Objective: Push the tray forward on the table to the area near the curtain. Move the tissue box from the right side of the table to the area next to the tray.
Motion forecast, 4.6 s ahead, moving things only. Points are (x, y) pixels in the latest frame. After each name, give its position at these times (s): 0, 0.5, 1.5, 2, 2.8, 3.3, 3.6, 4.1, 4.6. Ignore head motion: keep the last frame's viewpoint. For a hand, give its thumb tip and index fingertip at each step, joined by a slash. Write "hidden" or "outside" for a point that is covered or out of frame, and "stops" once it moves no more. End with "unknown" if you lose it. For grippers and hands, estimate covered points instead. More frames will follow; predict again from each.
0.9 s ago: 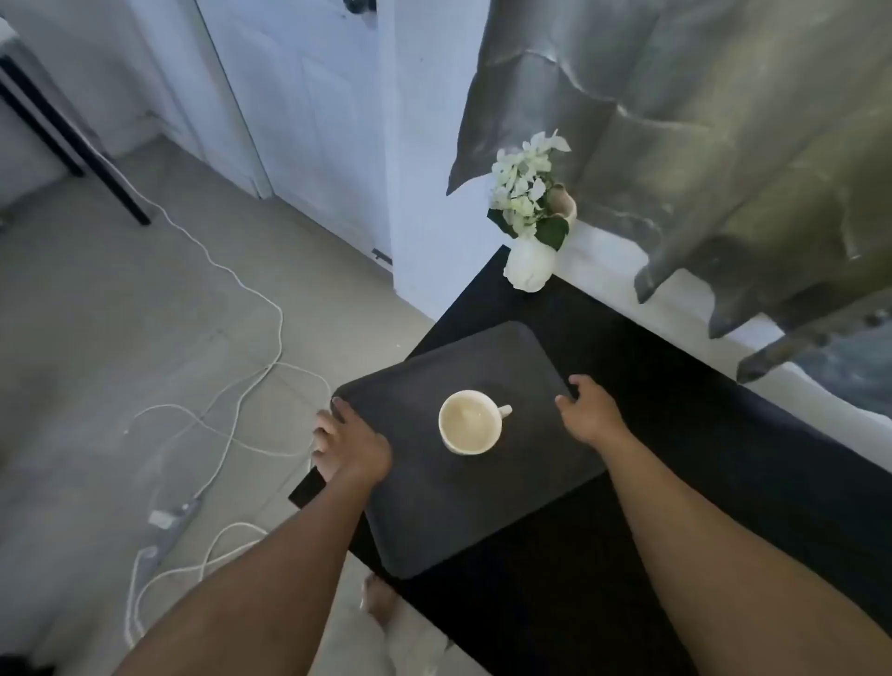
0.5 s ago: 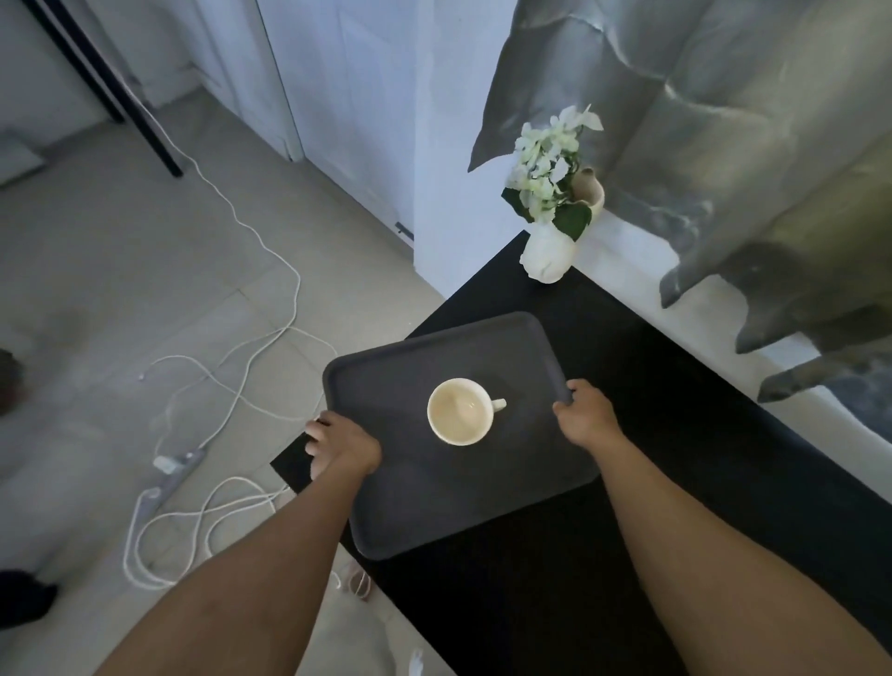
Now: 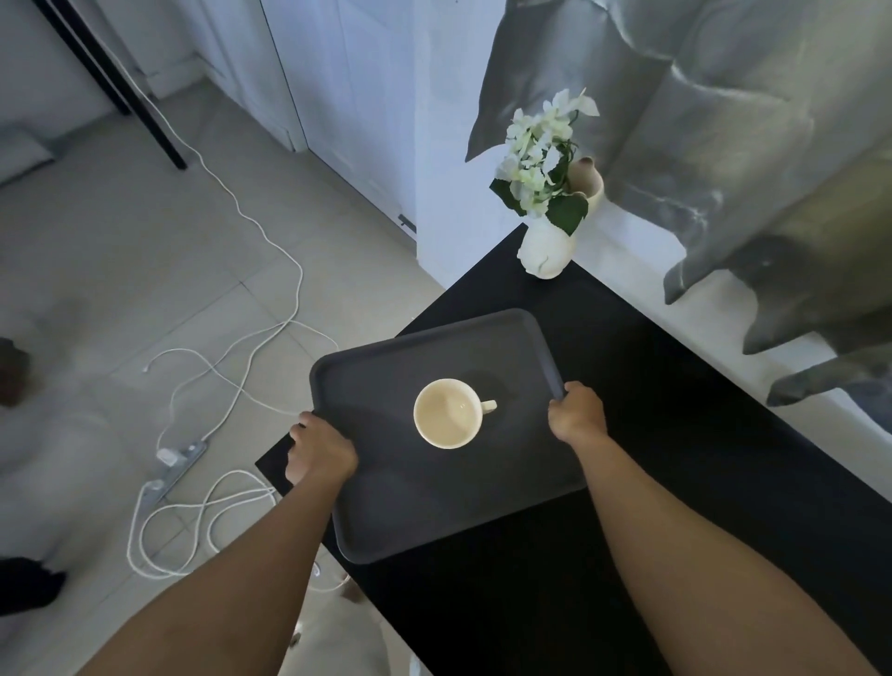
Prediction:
dark gray tray: (445, 433) (463, 440) (586, 430) (597, 419) (598, 407) (598, 405) (600, 405) (617, 397) (619, 396)
cream cup: (447, 414) (465, 423) (604, 416) (615, 406) (617, 392) (617, 390) (618, 390) (637, 382) (637, 388)
left hand: (337, 444)/(306, 424) (348, 427)/(339, 417) (510, 343)/(510, 327) (537, 327)/(534, 315) (547, 316)/(545, 305) (548, 313)/(545, 301) (551, 311)/(544, 299) (584, 304)/(577, 311) (662, 386)/(644, 390)
right hand: (555, 401)/(567, 387) (586, 430)/(587, 426) (723, 513)/(715, 517) (728, 511)/(716, 514) (727, 494)/(716, 496) (723, 490)/(715, 488) (724, 490)/(722, 490) (761, 466)/(744, 476) (787, 554)/(759, 557)

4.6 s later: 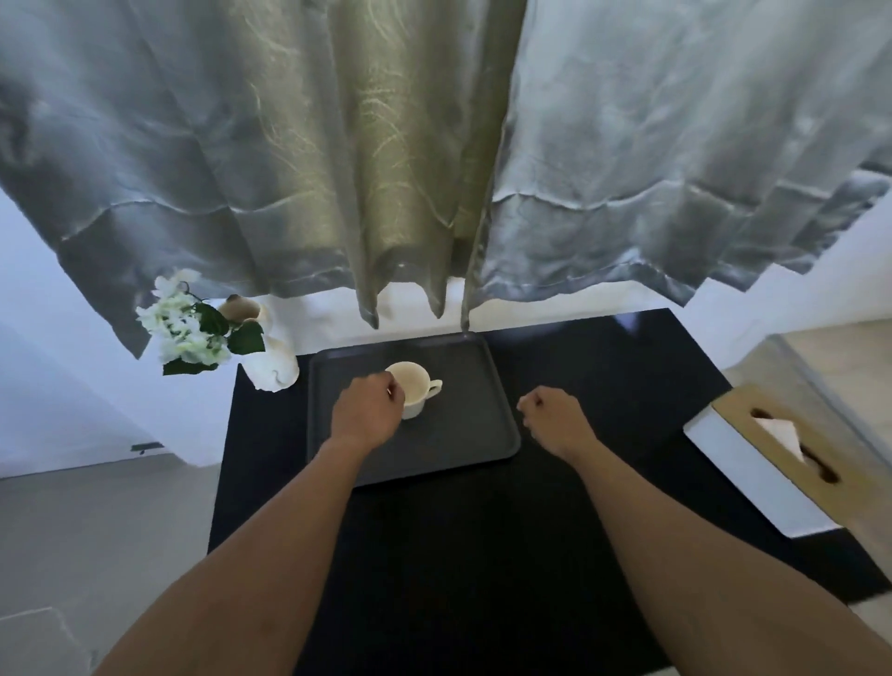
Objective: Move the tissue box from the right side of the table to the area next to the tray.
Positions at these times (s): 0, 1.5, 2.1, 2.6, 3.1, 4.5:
white tissue box with wooden lid: (778, 459) (721, 463) (714, 449) (631, 383) (573, 356) (547, 340)
left hand: (397, 383)/(396, 394) (757, 415)/(716, 381) (730, 397)/(708, 390) (635, 350)/(610, 346) (583, 333)/(558, 334) (560, 317)/(539, 321)
right hand: (525, 399)/(520, 414) (850, 494)/(859, 517) (826, 456)/(821, 471) (721, 361)/(718, 372) (651, 330)/(655, 335) (618, 307)/(620, 310)

